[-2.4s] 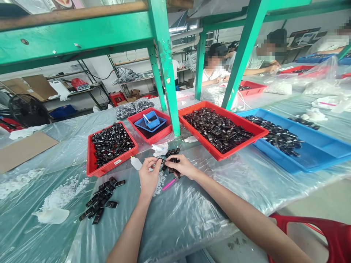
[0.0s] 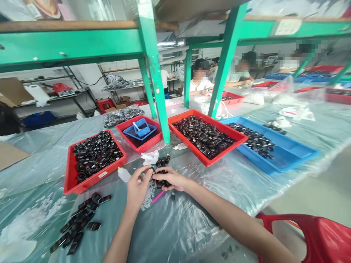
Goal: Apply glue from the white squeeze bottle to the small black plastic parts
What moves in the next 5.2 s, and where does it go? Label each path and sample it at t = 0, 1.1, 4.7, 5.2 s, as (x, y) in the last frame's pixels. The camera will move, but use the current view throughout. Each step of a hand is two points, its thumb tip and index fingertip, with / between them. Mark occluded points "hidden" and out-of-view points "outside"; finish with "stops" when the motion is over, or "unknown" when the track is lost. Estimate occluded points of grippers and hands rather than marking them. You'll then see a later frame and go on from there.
bunch of small black plastic parts: (161, 179) (210, 127) hidden hidden
right hand: (151, 176)/(155, 179) (201, 125)/(202, 122) (200, 190)/(204, 201) (200, 190)/(204, 201)

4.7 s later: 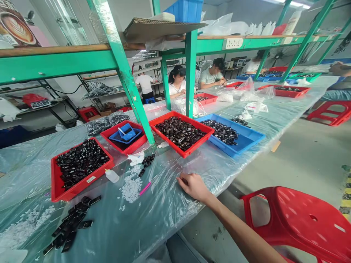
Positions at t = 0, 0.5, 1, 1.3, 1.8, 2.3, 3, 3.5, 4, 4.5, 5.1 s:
bunch of small black plastic parts: hidden hidden hidden hidden hidden (142, 181) (134, 168) (136, 167) (138, 167) (133, 167) (143, 158)
right hand: (179, 177)/(183, 185) (178, 177)/(183, 185) (177, 177)/(184, 185) (177, 177)/(185, 184) (177, 178)/(186, 184) (177, 177)/(186, 184) (148, 165)/(144, 162) (142, 166)/(142, 167) (139, 165)/(141, 165) unknown

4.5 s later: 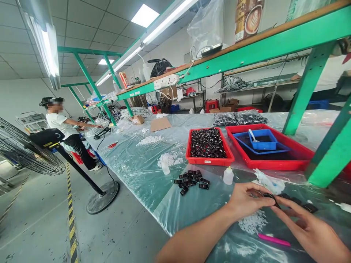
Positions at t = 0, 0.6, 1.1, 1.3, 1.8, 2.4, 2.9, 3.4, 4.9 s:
bunch of small black plastic parts: (271, 199) (293, 200) (294, 201) (292, 205) (276, 202) (272, 205) (272, 206) (281, 203) (274, 203)
left hand: (286, 205)/(274, 197) (262, 209)/(264, 209) (259, 210)/(260, 214) (261, 210)/(260, 214) (263, 191)/(260, 192) (269, 194)/(266, 195) (270, 199)/(265, 197) (261, 207)/(260, 210) (269, 197)/(264, 192)

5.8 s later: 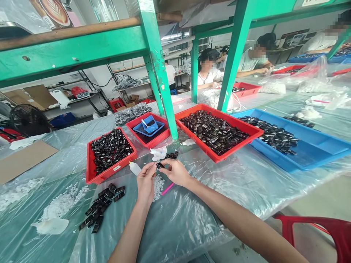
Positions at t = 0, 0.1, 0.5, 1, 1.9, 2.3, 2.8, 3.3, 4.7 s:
bunch of small black plastic parts: (161, 165) (161, 165) (160, 165) (160, 165) (161, 166) (161, 168) (167, 164) (181, 161) (174, 159)
right hand: (160, 169)/(159, 167) (160, 168)/(159, 167) (159, 168)/(158, 167) (159, 168)/(159, 167) (161, 168)/(159, 166) (157, 172)/(158, 171) (167, 166)/(163, 160) (176, 156)/(175, 156) (175, 161)/(172, 156)

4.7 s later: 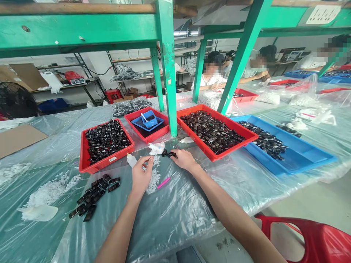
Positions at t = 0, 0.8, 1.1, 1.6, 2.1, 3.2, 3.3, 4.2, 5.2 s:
bunch of small black plastic parts: (171, 155) (166, 157) (163, 158) (162, 160) (162, 159) (164, 157) (162, 158) stops
left hand: (152, 158)/(154, 158) (157, 166)/(160, 168) (152, 161)/(154, 161) (153, 158)/(154, 158) (154, 159)/(155, 157) (155, 161)/(156, 162) (153, 158)/(153, 160) (155, 159)/(154, 161) (154, 158)/(152, 158)
right hand: (172, 157)/(170, 152) (162, 159)/(162, 154) (160, 160)/(160, 157) (157, 163)/(156, 161) (159, 161)/(157, 159) (160, 159)/(159, 157) (158, 160)/(157, 158) (158, 163)/(156, 160) (157, 160)/(158, 164)

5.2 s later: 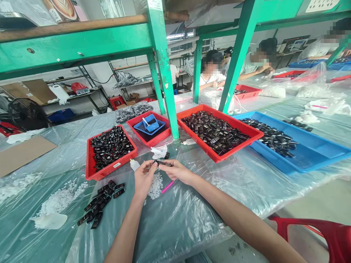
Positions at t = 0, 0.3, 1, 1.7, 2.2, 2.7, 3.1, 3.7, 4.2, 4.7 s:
bunch of small black plastic parts: (162, 163) (169, 171) (169, 159) (167, 161) (167, 161) (167, 162) stops
left hand: (156, 163)/(154, 162) (160, 164)/(160, 163) (153, 164)/(154, 165) (160, 173)/(162, 174) (159, 172)/(160, 171) (158, 171)/(159, 174) (156, 166)/(157, 168) (155, 162)/(155, 162) (155, 163)/(156, 163) (158, 164)/(159, 162)
right hand: (158, 164)/(160, 168) (164, 156)/(162, 165) (171, 161)/(167, 158) (165, 163)/(163, 160) (165, 163)/(164, 159) (164, 164)/(163, 161) (162, 164)/(161, 162) (159, 167)/(158, 167) (159, 167)/(158, 166) (158, 165)/(161, 167)

